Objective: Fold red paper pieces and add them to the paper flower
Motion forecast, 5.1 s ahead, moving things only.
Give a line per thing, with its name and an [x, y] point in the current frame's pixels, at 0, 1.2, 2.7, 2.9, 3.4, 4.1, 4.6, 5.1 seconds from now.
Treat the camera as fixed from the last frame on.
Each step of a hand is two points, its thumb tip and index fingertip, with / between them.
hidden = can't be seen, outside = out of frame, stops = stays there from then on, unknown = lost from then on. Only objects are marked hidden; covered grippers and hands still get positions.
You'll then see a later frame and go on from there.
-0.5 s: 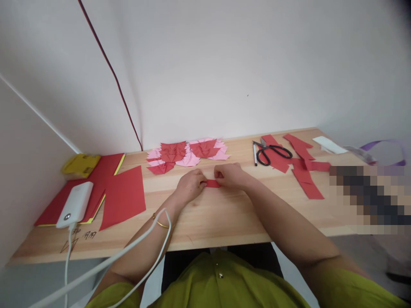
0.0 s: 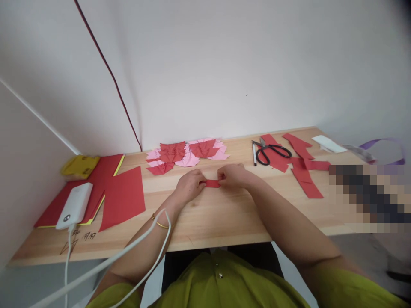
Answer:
right hand: [221, 181]/[221, 183] [214, 184]/[217, 185] [218, 174]/[219, 175] [222, 171]/[222, 172] [221, 172]/[222, 173] [213, 180]/[216, 181] stops

